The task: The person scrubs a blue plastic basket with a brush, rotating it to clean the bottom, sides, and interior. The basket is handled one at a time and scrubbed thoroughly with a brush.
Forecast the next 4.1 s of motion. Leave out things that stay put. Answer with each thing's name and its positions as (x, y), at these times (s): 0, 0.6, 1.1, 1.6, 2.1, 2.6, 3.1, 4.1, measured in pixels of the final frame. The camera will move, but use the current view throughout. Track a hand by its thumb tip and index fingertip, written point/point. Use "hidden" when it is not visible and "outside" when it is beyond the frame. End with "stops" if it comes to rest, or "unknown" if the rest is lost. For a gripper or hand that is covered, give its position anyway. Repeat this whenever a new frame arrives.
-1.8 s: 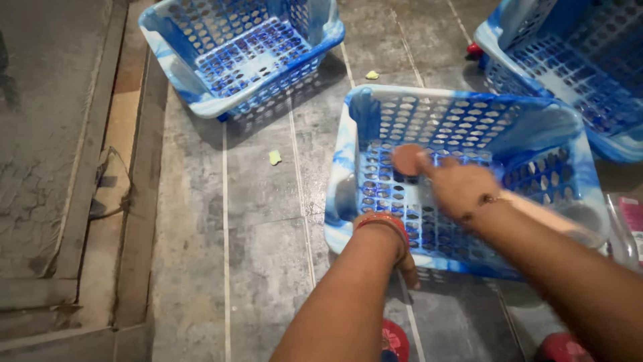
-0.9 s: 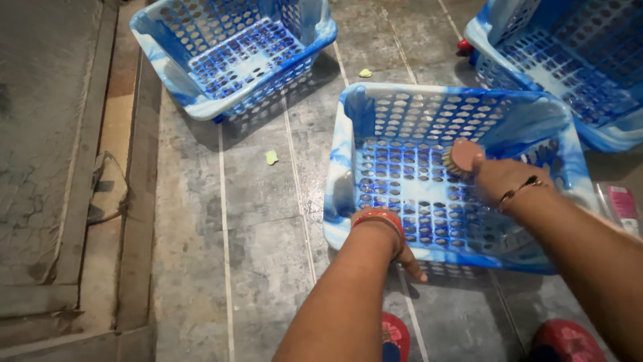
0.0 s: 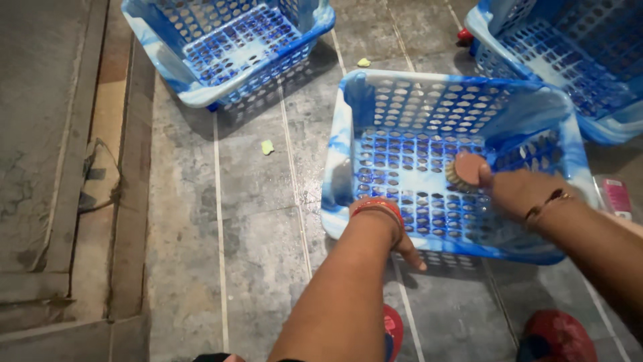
blue and white plastic basket: (452, 166) (453, 163) (454, 160) (462, 160) (465, 162) (466, 165) (462, 162) (478, 125)
scrub brush with yellow bristles: (469, 171) (398, 186) (407, 182) (417, 170) (438, 146) (452, 149) (443, 175) outside
left hand: (419, 270)/(386, 231) (418, 272)/(383, 227) (422, 271)/(386, 238) (425, 269)/(390, 235) (429, 269)/(392, 220) (431, 270)/(395, 212) (431, 269)/(395, 211) (474, 88)/(432, 99)
right hand: (481, 187)/(489, 192) (424, 207)/(427, 203) (432, 198)/(428, 193) (439, 189)/(440, 187) (454, 173)/(452, 166) (463, 170)/(467, 163) (465, 192)/(467, 194) outside

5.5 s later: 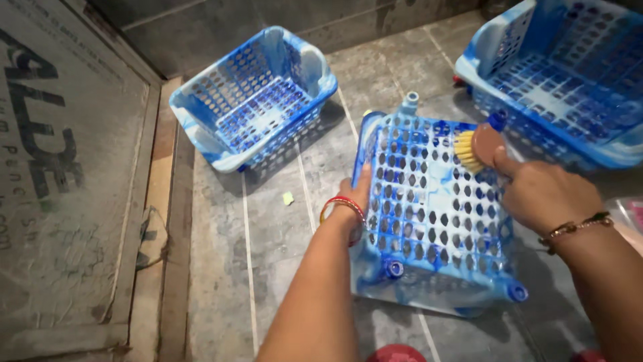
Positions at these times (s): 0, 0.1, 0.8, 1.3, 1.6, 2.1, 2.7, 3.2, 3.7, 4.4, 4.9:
blue and white plastic basket: (437, 206) (434, 214) (446, 210) (450, 209) (444, 201) (442, 199) (436, 198) (427, 183) (423, 181) (419, 185) (420, 188)
scrub brush with yellow bristles: (484, 147) (471, 151) (458, 140) (437, 134) (423, 216) (430, 207) (466, 158) (477, 166) (471, 160) (461, 180) (457, 178)
left hand: (372, 167)/(351, 177) (400, 195)/(357, 184) (422, 206)/(366, 179) (407, 199)/(357, 206) (392, 192)/(357, 206) (390, 189)/(357, 205) (384, 184)/(352, 201) (519, 246)/(468, 194) (485, 230)/(511, 215) (438, 214)/(424, 179) (438, 217)/(423, 183)
right hand: (516, 185)/(494, 161) (499, 185)/(483, 166) (486, 166)/(468, 148) (469, 159)/(452, 131) (476, 243)/(441, 206) (494, 234)/(454, 200) (523, 191)/(493, 160) (510, 192)/(484, 170) (507, 191)/(477, 161) (519, 195)/(482, 177) (507, 201)/(480, 177)

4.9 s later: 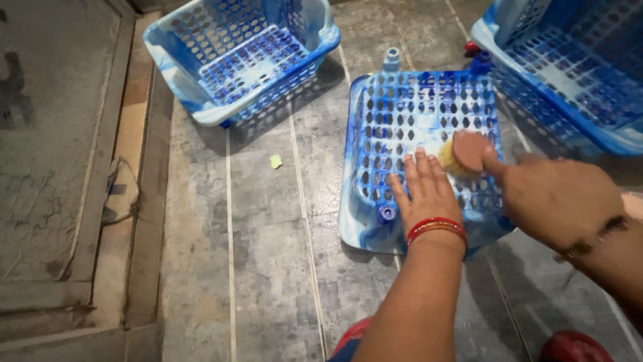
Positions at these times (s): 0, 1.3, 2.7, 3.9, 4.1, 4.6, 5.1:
blue and white plastic basket: (424, 161) (427, 151) (433, 153) (435, 147) (428, 144) (414, 132) (399, 124)
scrub brush with yellow bristles: (468, 153) (428, 129) (397, 103) (526, 166) (526, 161) (504, 178) (475, 175)
left hand: (439, 194)/(428, 155) (420, 171)/(378, 138) (401, 173)/(379, 139) (522, 228)/(524, 193) (523, 217)/(520, 194) (498, 193)/(490, 179) (465, 185)/(448, 168)
right hand: (521, 182)/(493, 154) (477, 164)/(465, 150) (441, 125)/(432, 111) (532, 194)/(519, 185) (526, 182)/(514, 189) (489, 190)/(486, 201) (459, 183)/(458, 189)

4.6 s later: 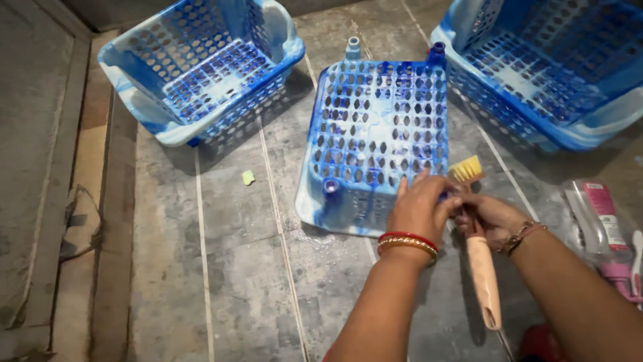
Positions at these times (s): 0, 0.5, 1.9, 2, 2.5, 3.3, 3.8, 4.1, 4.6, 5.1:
blue and white plastic basket: (377, 143) (362, 135) (377, 106) (381, 104) (380, 136) (438, 162) (419, 158) (419, 155) (410, 140) (405, 138)
scrub brush with yellow bristles: (469, 181) (441, 180) (407, 77) (415, 63) (402, 130) (452, 95) (437, 86) (422, 92) (386, 133) (378, 131)
left hand: (459, 198)/(452, 185) (428, 192)/(411, 176) (390, 177)/(377, 173) (377, 116)/(368, 115) (342, 126)/(344, 64) (398, 116)/(375, 129) (390, 127)/(372, 137) (379, 135)/(366, 146) (348, 112)/(353, 132) (346, 112)/(353, 130)
right hand: (456, 194)/(454, 204) (427, 189)/(426, 195) (423, 131)/(449, 81) (427, 121)/(451, 77) (432, 168)/(437, 136) (486, 118)/(489, 100) (463, 100)/(477, 33) (449, 103)/(454, 54) (403, 156)/(411, 90) (424, 156)/(378, 105)

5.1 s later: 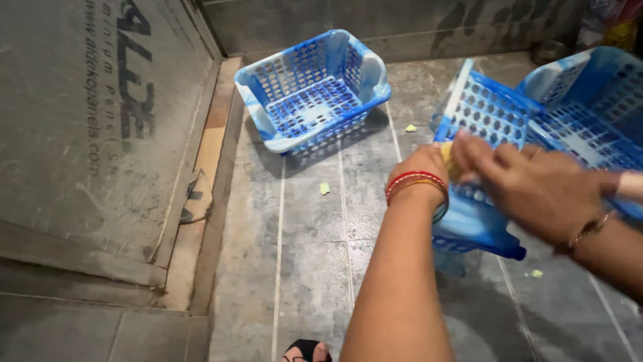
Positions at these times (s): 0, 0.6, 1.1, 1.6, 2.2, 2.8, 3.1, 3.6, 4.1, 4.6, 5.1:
scrub brush with yellow bristles: (458, 159) (486, 134) (499, 129) (494, 128) (486, 122) (461, 141) (508, 104) (512, 92) (506, 101) (508, 114) (506, 121)
left hand: (433, 143)/(431, 157) (425, 138)/(422, 154) (422, 133)/(418, 149) (426, 135)/(420, 150) (429, 135)/(424, 153) (433, 132)/(430, 152) (437, 137)/(434, 157) (435, 134)/(427, 159) (442, 140)/(435, 133) (452, 148)/(446, 131) (454, 152)/(446, 127)
right hand: (491, 181)/(462, 141) (505, 140)/(495, 119) (517, 131)/(509, 124) (505, 135)/(506, 127) (497, 128)/(494, 116) (496, 160)/(477, 133) (518, 105)/(513, 96) (521, 89)/(515, 81) (517, 104)/(508, 91) (530, 126)/(513, 108) (526, 135)/(512, 116)

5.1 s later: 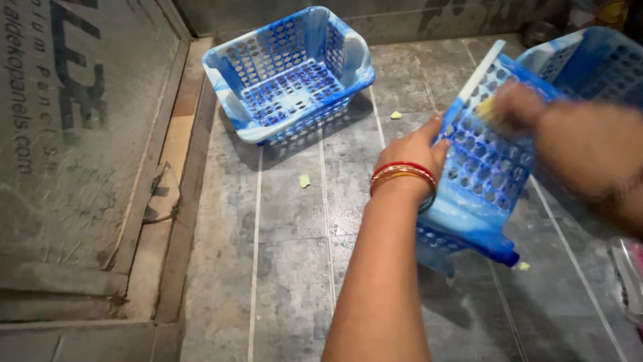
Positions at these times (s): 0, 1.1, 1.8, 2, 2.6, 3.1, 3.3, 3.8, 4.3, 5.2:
blue and white plastic basket: (480, 163) (482, 177) (486, 169) (491, 165) (505, 162) (477, 151) (458, 169) (463, 188) (464, 192) (471, 187)
scrub brush with yellow bristles: (507, 108) (481, 132) (543, 113) (502, 197) (499, 172) outside (529, 149) (481, 205) (482, 213) (436, 182)
left hand: (448, 143)/(440, 116) (444, 151)/(441, 122) (448, 148)/(444, 121) (450, 146)/(445, 120) (471, 150)/(457, 128) (466, 186)/(475, 183) (449, 219)/(455, 218) (403, 211)/(398, 174) (401, 215)/(374, 174) (405, 213)/(382, 171)
right hand: (530, 124)/(515, 103) (521, 149)/(497, 125) (552, 125)/(546, 113) (537, 217)/(512, 184) (538, 198)/(516, 168) (603, 145)/(589, 109) (553, 172)/(537, 135) (472, 207)/(480, 204) (489, 223)/(490, 222) (443, 192)/(447, 187)

